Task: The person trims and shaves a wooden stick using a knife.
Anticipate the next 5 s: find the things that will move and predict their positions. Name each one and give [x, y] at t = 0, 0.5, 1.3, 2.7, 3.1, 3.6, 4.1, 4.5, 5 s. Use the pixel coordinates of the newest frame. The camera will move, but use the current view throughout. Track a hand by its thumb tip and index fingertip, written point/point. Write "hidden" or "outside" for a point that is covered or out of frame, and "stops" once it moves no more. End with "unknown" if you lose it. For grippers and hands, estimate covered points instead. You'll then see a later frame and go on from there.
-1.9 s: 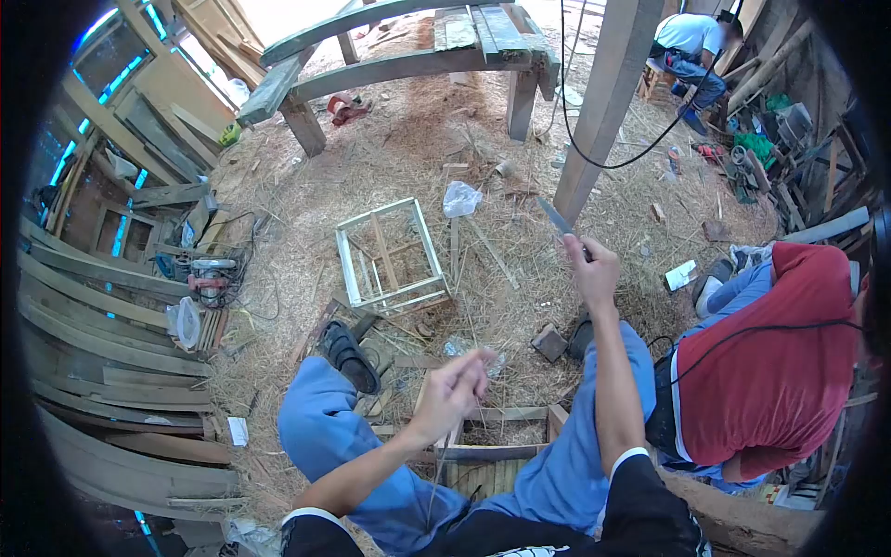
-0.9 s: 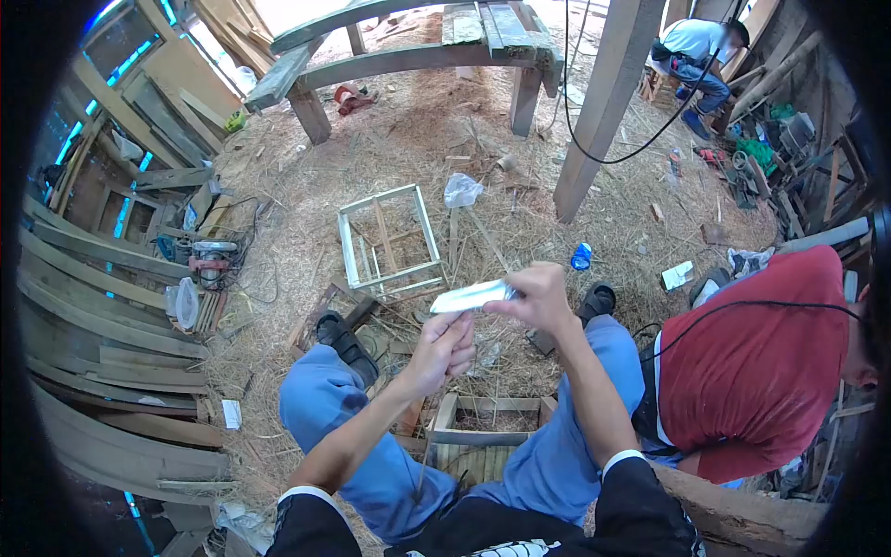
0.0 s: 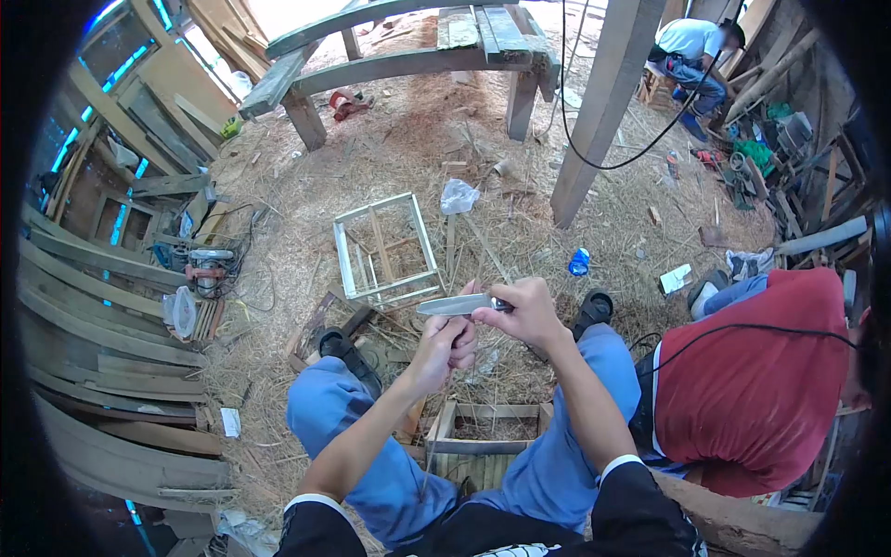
knife with steel blade: [466, 304] [524, 238] [457, 307] [498, 278] [461, 314] [471, 317] [534, 232] [450, 315] [533, 226]
thin wooden stick: [445, 383] [446, 411] [437, 383] [425, 388] [443, 382] [446, 387] [429, 417] [432, 392] [437, 418]
left hand: [468, 313]/[471, 284] [476, 339]/[486, 310] [455, 320]/[460, 322] [443, 319]/[445, 294] [464, 320]/[463, 292] [467, 323]/[466, 299] [449, 336]/[456, 310] [447, 326]/[451, 300] [483, 360]/[493, 333]
right hand: [474, 318]/[497, 304] [519, 253]/[537, 261] [461, 320]/[474, 309] [499, 287]/[519, 291] [461, 327]/[481, 318] [472, 331]/[507, 312] [531, 245]/[550, 257] [456, 328]/[480, 317] [537, 239]/[551, 254]

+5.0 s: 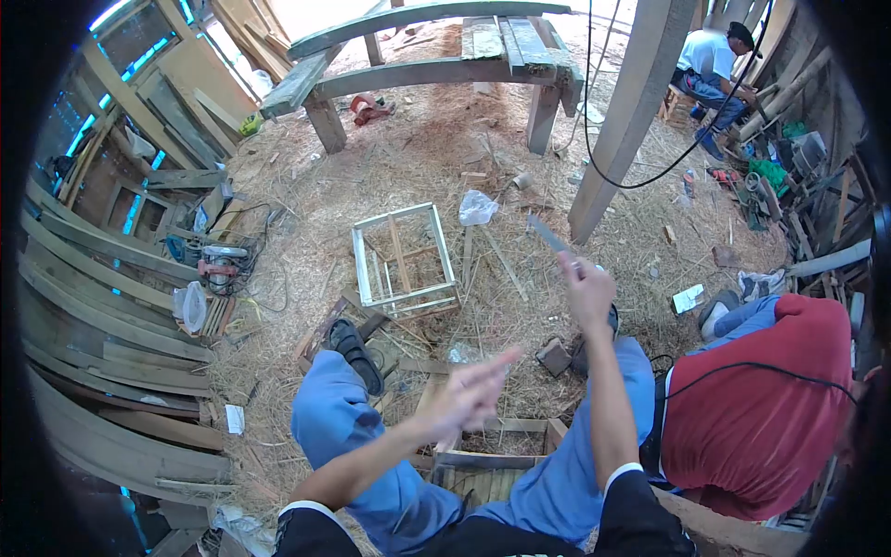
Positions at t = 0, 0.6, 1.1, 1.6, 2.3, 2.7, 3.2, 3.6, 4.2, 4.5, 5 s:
knife with steel blade: [555, 244] [497, 319] [564, 251] [488, 342] [536, 266] [478, 320] [552, 258] [503, 305] [490, 313] [482, 320] [484, 326]
thin wooden stick: [452, 432] [464, 399] [463, 439] [453, 421] [441, 407] [455, 395] [452, 451] [447, 394] [463, 389] stops
left hand: [502, 377]/[512, 350] [492, 332]/[496, 309] [511, 382]/[523, 353] [486, 354]/[488, 320] [468, 330]/[473, 303] [480, 330]/[485, 306] [503, 377]/[515, 354] [458, 326]/[464, 304] [473, 326]/[481, 320] [482, 330]/[492, 314] [483, 337]/[488, 312]
right hand: [559, 258]/[571, 273] [496, 332]/[521, 326] [566, 261]/[572, 273] [482, 353]/[507, 335] [535, 279]/[547, 286] [482, 332]/[504, 325] [545, 269]/[554, 275] [505, 317]/[527, 316] [497, 328]/[520, 320] [491, 333]/[515, 324] [489, 338]/[512, 328]

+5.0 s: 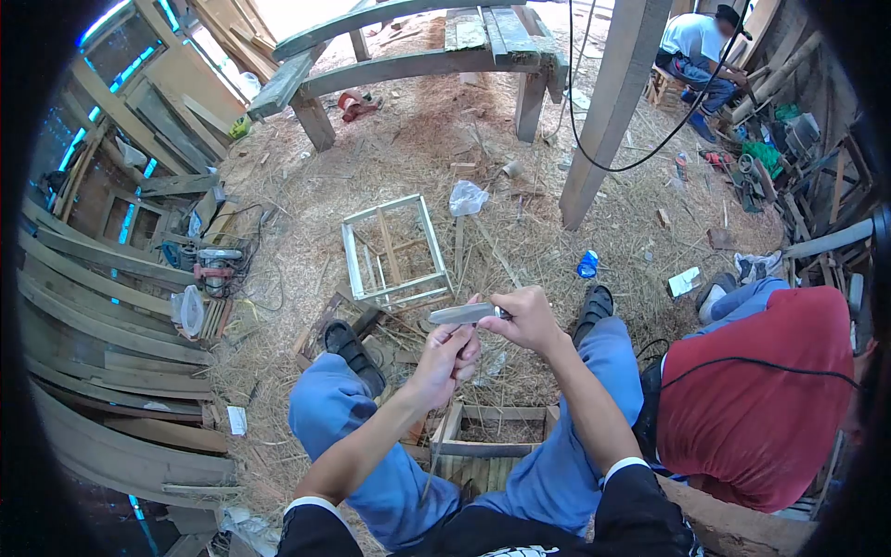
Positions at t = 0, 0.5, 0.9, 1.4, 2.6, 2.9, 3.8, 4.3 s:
knife with steel blade: [471, 313] [468, 313] [462, 335] [468, 335] [451, 334] [480, 312] [523, 271] [458, 301]
thin wooden stick: [454, 384] [449, 395] [449, 401] [453, 398] [433, 409] [462, 396] [431, 383] [441, 371]
left hand: [469, 324]/[474, 299] [470, 335]/[475, 311] [467, 343]/[470, 319] [472, 344]/[473, 318] [453, 351]/[462, 351] [483, 337]/[494, 329] [441, 326]/[445, 302] [453, 309]/[457, 288]
right hand: [476, 325]/[500, 315] [477, 325]/[496, 316] [471, 348]/[494, 339] [475, 347]/[500, 330] [460, 344]/[495, 327] [483, 327]/[516, 312] [524, 285]/[548, 289] [466, 312]/[494, 306]

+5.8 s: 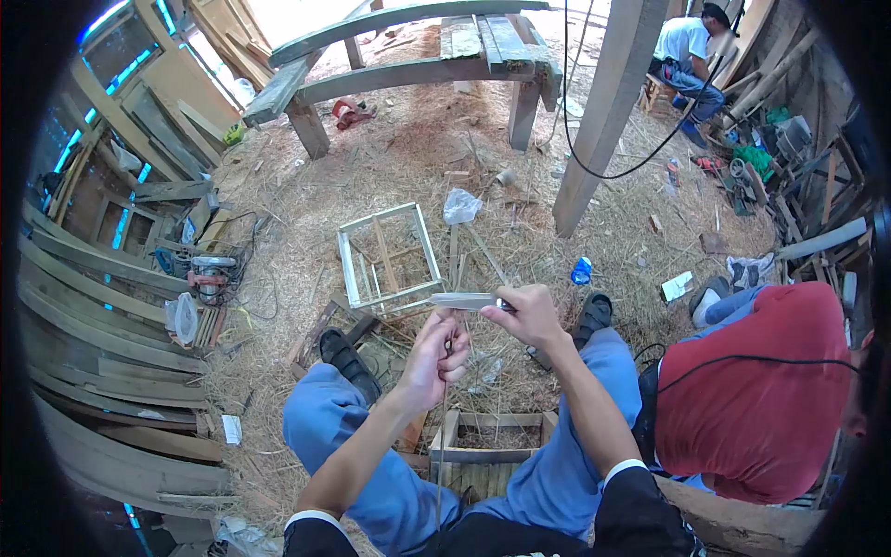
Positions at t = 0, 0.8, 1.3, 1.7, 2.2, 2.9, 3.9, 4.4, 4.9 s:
knife with steel blade: [472, 301] [474, 314] [501, 288] [470, 322] [473, 331] [471, 332] [493, 316] [465, 331] [545, 259]
thin wooden stick: [445, 390] [435, 416] [426, 404] [445, 414] [453, 417] [452, 413] [428, 433] [435, 432] [407, 426]
left hand: [453, 320]/[462, 308] [454, 333]/[457, 314] [441, 322]/[447, 299] [469, 333]/[481, 328] [480, 343]/[489, 345] [478, 345]/[487, 352] [449, 349]/[457, 335] [459, 360]/[468, 343] [436, 355]/[448, 341]
right hand: [480, 313]/[502, 307] [479, 320]/[509, 311] [500, 300]/[522, 303] [475, 336]/[497, 328] [480, 342]/[504, 333] [480, 344]/[504, 337] [494, 326]/[526, 320] [470, 342]/[504, 333] [543, 272]/[567, 282]

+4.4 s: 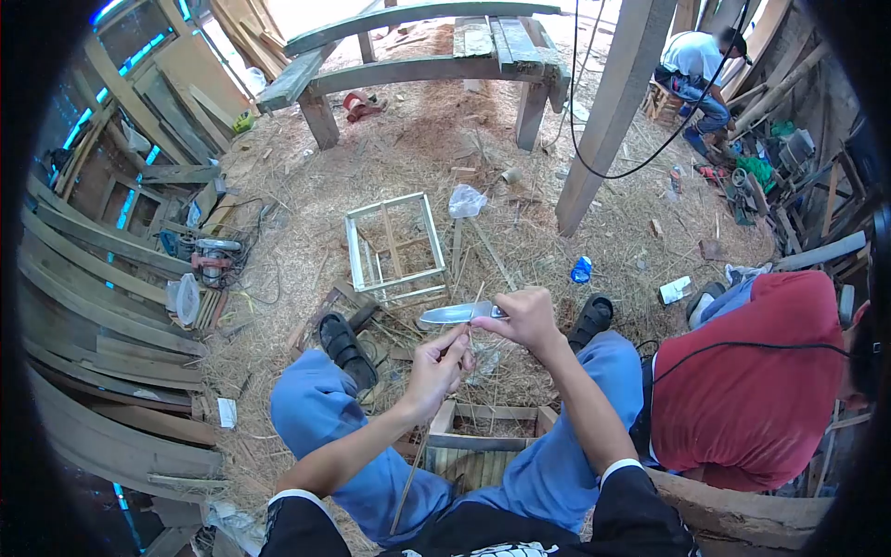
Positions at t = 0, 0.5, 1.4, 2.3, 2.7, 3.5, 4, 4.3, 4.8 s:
knife with steel blade: [468, 312] [547, 248] [469, 294] [450, 303] [476, 304] [451, 310] [475, 280] [454, 307] [506, 259]
thin wooden stick: [434, 409] [408, 402] [444, 391] [426, 402] [440, 404] [433, 390] [436, 382] [429, 401] [430, 380]
left hand: [462, 338]/[471, 323] [439, 333]/[451, 321] [472, 307]/[484, 303] [451, 319]/[460, 300] [460, 327]/[469, 309] [451, 311]/[451, 288] [459, 305]/[466, 286] [460, 318]/[466, 304] [449, 302]/[456, 279]
right hand: [473, 322]/[506, 316] [545, 260]/[567, 272] [479, 308]/[501, 304] [463, 313]/[484, 308] [484, 316]/[509, 302] [461, 317]/[485, 311] [484, 291]/[512, 286] [473, 306]/[501, 299] [508, 274]/[527, 282]

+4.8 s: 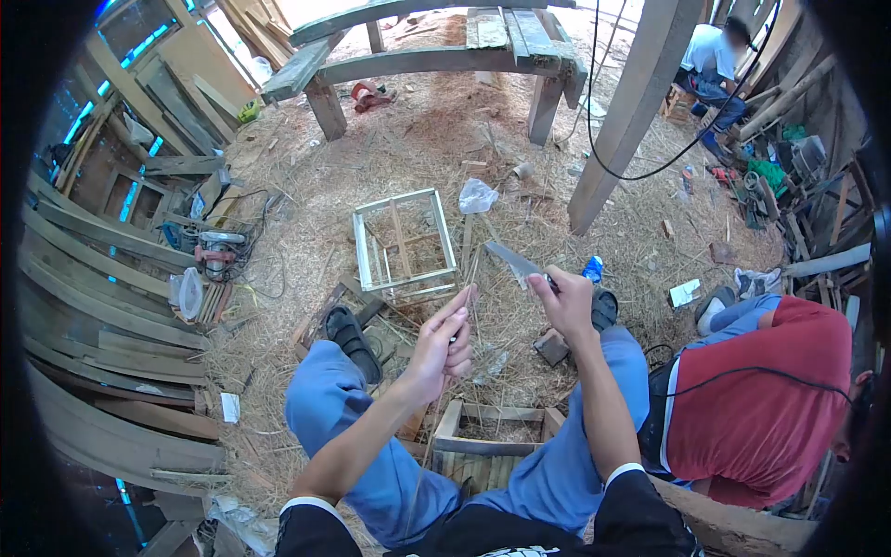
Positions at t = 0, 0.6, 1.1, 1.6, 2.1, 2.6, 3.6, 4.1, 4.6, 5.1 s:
knife with steel blade: [523, 266] [513, 262] [540, 258] [521, 289] [532, 302] [501, 310] [468, 296] [462, 322] [471, 318] [414, 315]
thin wooden stick: [443, 393] [428, 406] [432, 406] [451, 360] [437, 290] [479, 332] [460, 308] [476, 285] [500, 265] [425, 269]
left hand: [464, 313]/[471, 287] [484, 333]/[495, 308] [492, 331]/[501, 304] [497, 345]/[514, 323] [473, 327]/[477, 306] [477, 330]/[479, 322] [455, 315]/[465, 306] [469, 323]/[475, 308] [471, 324]/[483, 309] [405, 328]/[420, 321]
right hand: [525, 282]/[544, 289] [517, 278]/[536, 285] [531, 279]/[528, 286] [515, 319]/[518, 322] [520, 334]/[514, 340] [485, 337]/[481, 342] [480, 310]/[480, 303] [481, 332]/[487, 318] [488, 327]/[498, 311] [433, 326]/[445, 306]

